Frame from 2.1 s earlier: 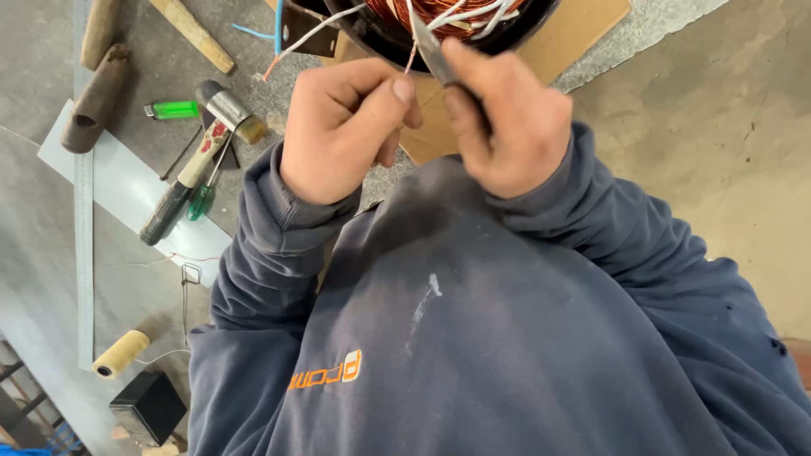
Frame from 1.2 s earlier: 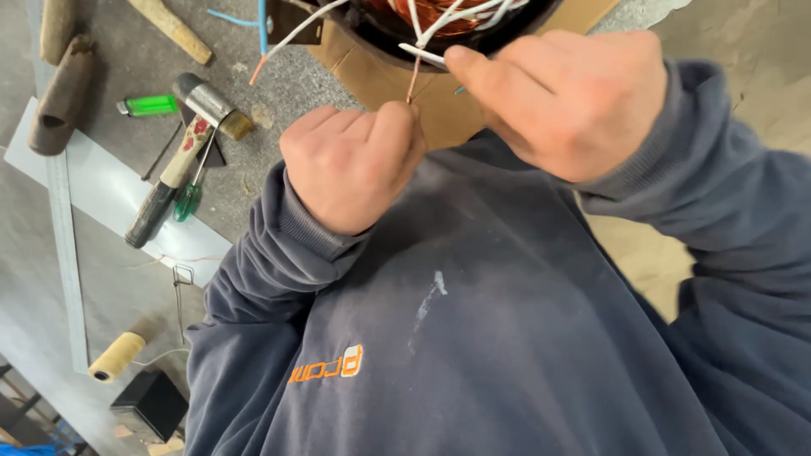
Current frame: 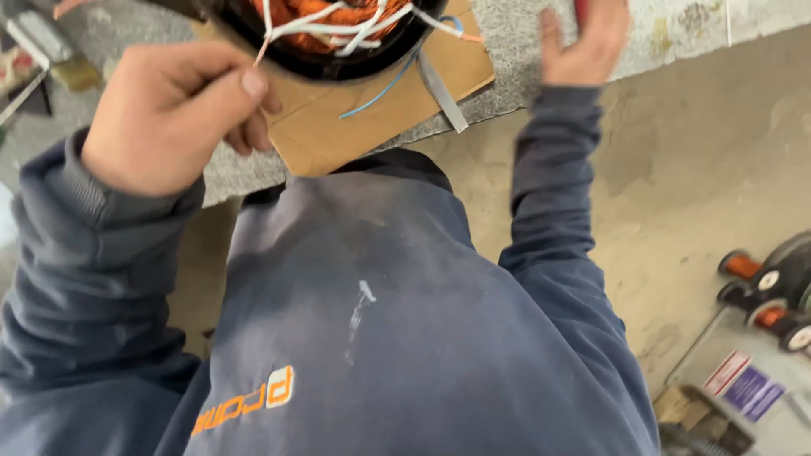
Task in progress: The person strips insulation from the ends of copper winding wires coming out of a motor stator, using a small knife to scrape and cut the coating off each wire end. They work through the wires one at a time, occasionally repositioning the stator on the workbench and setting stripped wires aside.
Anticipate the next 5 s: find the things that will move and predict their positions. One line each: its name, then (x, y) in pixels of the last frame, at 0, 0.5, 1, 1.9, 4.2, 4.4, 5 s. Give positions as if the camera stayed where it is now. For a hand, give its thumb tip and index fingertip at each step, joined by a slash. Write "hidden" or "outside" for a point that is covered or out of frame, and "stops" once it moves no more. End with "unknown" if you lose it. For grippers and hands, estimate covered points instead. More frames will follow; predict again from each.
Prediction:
red and black side cutters: (582, 13) (610, 40) (337, 117) (347, 126) (573, 8) (563, 20) (538, 39)
motor stator with copper windings: (332, 23) (332, 23) (332, 23) (332, 23) (332, 23) (332, 23) outside
left hand: (256, 82)/(273, 107) (246, 100)/(277, 95) (245, 102)/(253, 109) (249, 105)/(252, 107) unknown
right hand: (546, 9)/outside (649, 34)/(611, 3) (356, 160)/(318, 123) (360, 166)/(338, 139) (578, 27)/(592, 7) (571, 33)/(588, 11) outside

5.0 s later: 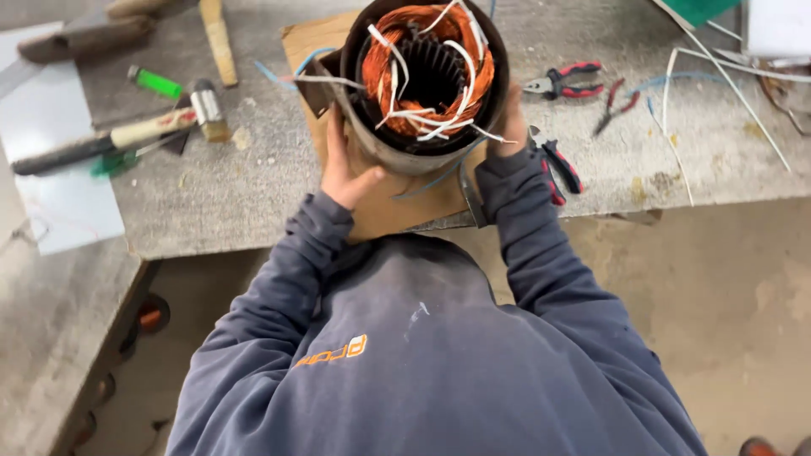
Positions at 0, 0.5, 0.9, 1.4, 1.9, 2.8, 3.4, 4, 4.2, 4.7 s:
small knife: (471, 196) (471, 196) (471, 196) (461, 198) (464, 197) (450, 128) (418, 129) (417, 123) (416, 121) (415, 116)
left hand: (383, 175)/(332, 107) (378, 162)/(332, 82) (349, 137)/(330, 56) (394, 100)/(385, 84) (415, 148)/(411, 137) (419, 147)/(431, 163) (426, 161)/(418, 170) (429, 161)/(414, 173) stops
right hand: (506, 92)/(490, 64) (491, 142)/(487, 120) (410, 214)/(454, 175) (463, 217)/(472, 198) (468, 208)/(476, 200) (466, 131)/(452, 111) (456, 133)/(431, 121) (478, 124)/(441, 122) (474, 118)/(439, 121) (454, 106)/(418, 110)

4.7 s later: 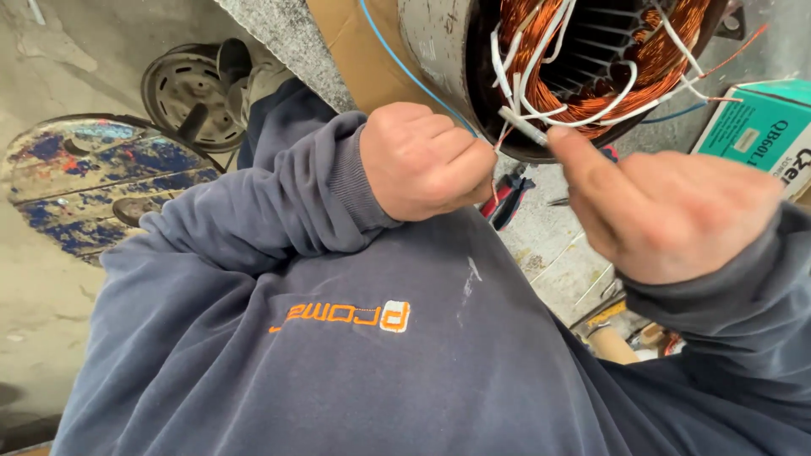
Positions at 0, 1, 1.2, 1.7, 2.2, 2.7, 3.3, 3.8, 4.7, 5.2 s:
small knife: (530, 129) (513, 144) (494, 160) (517, 183) (466, 137) (451, 136) (462, 134) (451, 131) (464, 144) (479, 148)
left hand: (482, 168)/(455, 168) (477, 172)/(469, 160) (473, 163)/(462, 165) (458, 166)/(439, 169) (467, 141)/(453, 142) (457, 127)/(450, 127) (451, 123)/(446, 125) (454, 123)/(441, 126) (451, 133)/(443, 130) (455, 141)/(445, 136)
right hand: (572, 183)/(546, 140) (559, 206)/(533, 154) (556, 217)/(523, 163) (544, 216)/(541, 184) (452, 175)/(487, 149) (439, 180)/(481, 152) (445, 175)/(497, 153) (433, 182)/(481, 152) (447, 197)/(485, 165) (468, 206)/(503, 166)

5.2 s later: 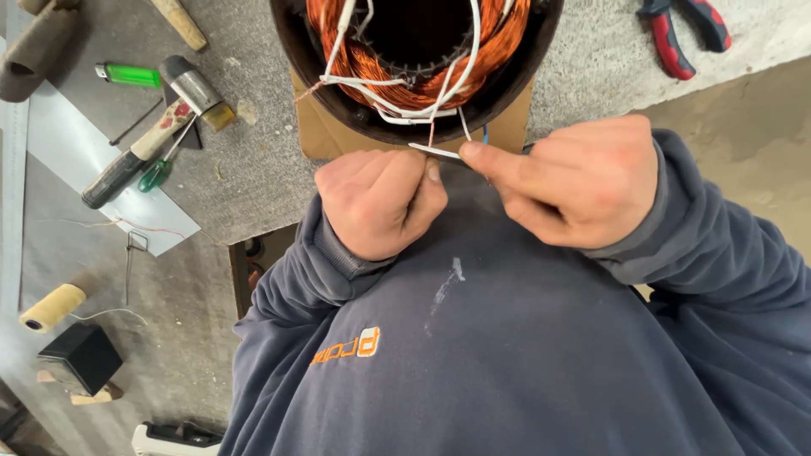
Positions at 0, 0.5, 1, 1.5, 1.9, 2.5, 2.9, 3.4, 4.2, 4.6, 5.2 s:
small knife: (442, 153) (441, 152) (441, 154) (483, 131) (447, 105) (439, 118) (457, 87) (452, 163) (385, 136) (390, 147) (405, 143)
left hand: (433, 163)/(418, 176) (437, 158)/(415, 179) (436, 160)/(410, 186) (399, 107)/(400, 91) (388, 89)/(398, 84) (394, 100)/(404, 100) (385, 101)/(392, 100) (382, 117)/(378, 112) (378, 130)/(373, 131) (375, 132)/(370, 132) (371, 130)/(370, 132)
right hand: (511, 171)/(471, 138) (521, 164)/(469, 140) (529, 158)/(473, 132) (498, 160)/(497, 108) (448, 126)/(446, 77) (457, 132)/(466, 87) (497, 103)/(487, 73) (449, 201)/(451, 150) (402, 200)/(412, 155) (407, 207)/(419, 164) (406, 212)/(416, 170)

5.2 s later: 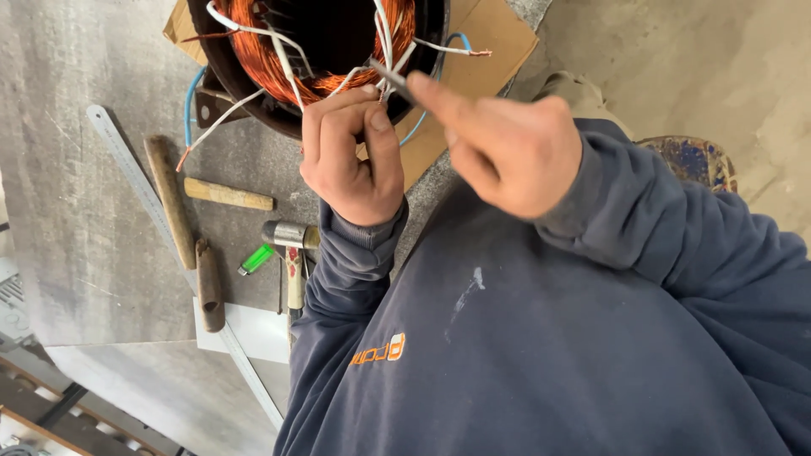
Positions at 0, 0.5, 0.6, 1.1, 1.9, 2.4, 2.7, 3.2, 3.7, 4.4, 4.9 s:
small knife: (395, 81) (386, 97) (383, 81) (393, 74) (384, 99) (388, 87) (393, 77) (393, 87) (388, 99) (373, 87) (376, 65)
left hand: (372, 106)/(372, 108) (372, 105)/(371, 108) (372, 104)/(370, 107) (375, 103)/(372, 103) (381, 106)/(376, 99) (383, 106)/(377, 98) stops
right hand: (457, 140)/(417, 86) (456, 135)/(416, 84) (456, 134)/(415, 85) (461, 133)/(415, 83) (467, 126)/(408, 80) (466, 127)/(410, 82) (467, 124)/(411, 82) (468, 110)/(413, 75) (467, 96)/(413, 71) (451, 94)/(398, 66) (455, 98)/(400, 67)

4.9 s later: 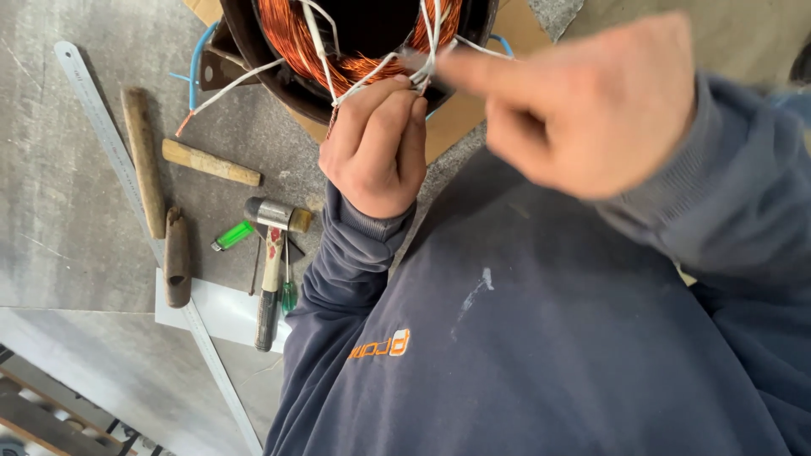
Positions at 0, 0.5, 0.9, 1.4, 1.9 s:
small knife: (421, 61) (432, 56) (432, 54) (431, 63) (569, 101)
right hand: (496, 109)/(446, 68) (500, 111)/(450, 69) (503, 116)/(452, 72) (500, 123)/(452, 70) (592, 121)/(574, 81)

